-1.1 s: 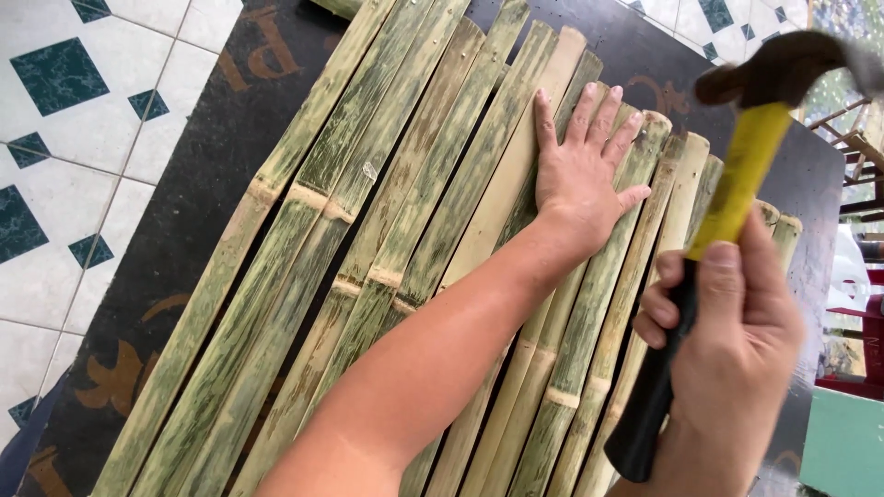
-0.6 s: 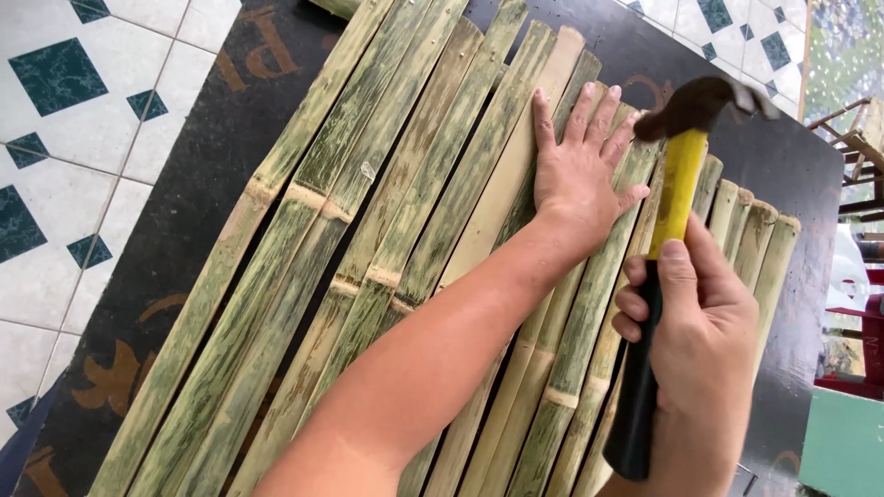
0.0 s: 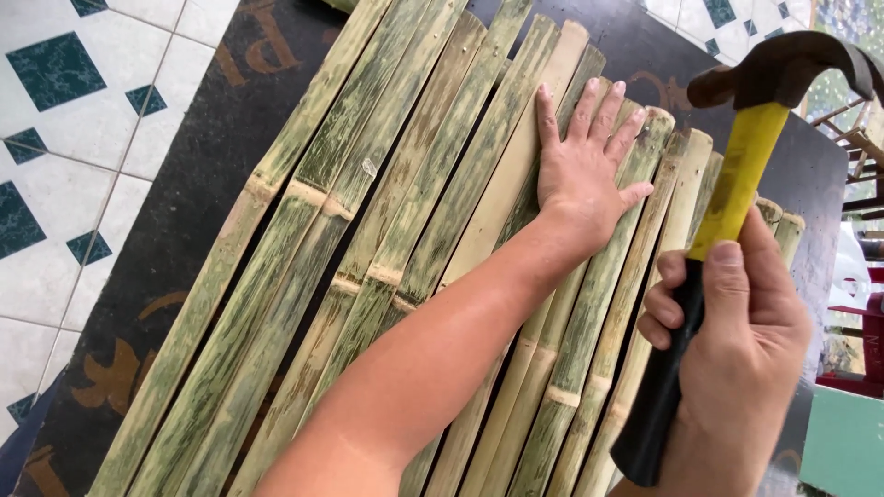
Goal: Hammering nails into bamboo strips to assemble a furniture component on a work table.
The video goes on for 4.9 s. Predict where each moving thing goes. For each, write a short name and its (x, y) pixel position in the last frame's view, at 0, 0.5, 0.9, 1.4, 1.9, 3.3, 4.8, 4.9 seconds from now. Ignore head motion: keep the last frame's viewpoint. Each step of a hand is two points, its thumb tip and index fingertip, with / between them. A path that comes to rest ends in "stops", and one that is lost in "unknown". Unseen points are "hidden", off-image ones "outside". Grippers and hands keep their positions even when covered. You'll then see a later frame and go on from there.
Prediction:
claw hammer with yellow and black handle: (713, 246) (671, 244) (668, 248) (691, 248) (707, 243) (687, 248) (697, 251) (682, 255)
left hand: (651, 186)/(644, 107) (650, 185)/(642, 106) (649, 186)/(641, 110) (652, 185)/(644, 107) (654, 188)/(643, 108) (658, 182)/(645, 103) (631, 130)/(631, 155) (624, 131)/(630, 150)
right hand: (722, 245)/(725, 191) (668, 246)/(670, 201) (671, 245)/(671, 199) (692, 255)/(706, 194) (708, 249)/(737, 181) (694, 242)/(710, 198) (698, 255)/(724, 196) (688, 258)/(700, 198)

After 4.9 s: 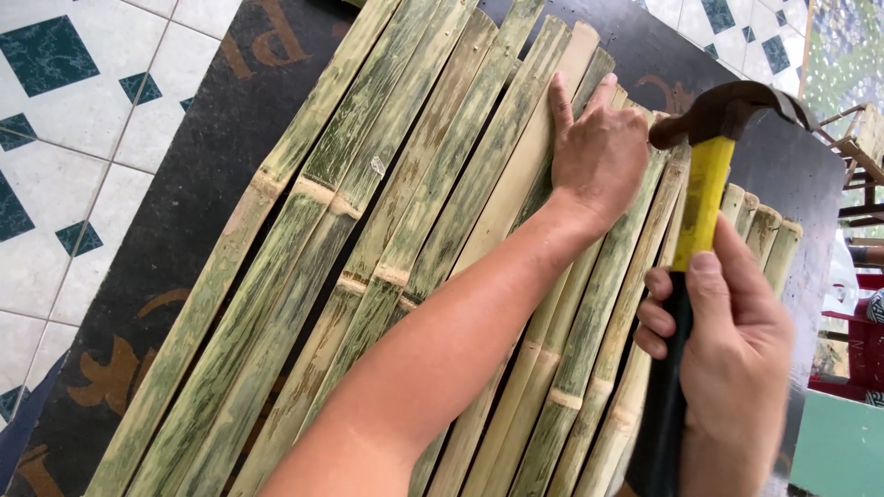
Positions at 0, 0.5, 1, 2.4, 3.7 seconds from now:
claw hammer with yellow and black handle: (692, 261) (717, 262) (720, 260) stops
left hand: (632, 133)/(637, 153) (638, 133)/(640, 156) (637, 136)/(642, 154) (637, 139)/(651, 138) (653, 140)/(651, 132)
right hand: (699, 264)/(711, 204) (723, 262)/(761, 204) (720, 262)/(749, 202) (733, 266)/(766, 198) (734, 262)/(765, 199)

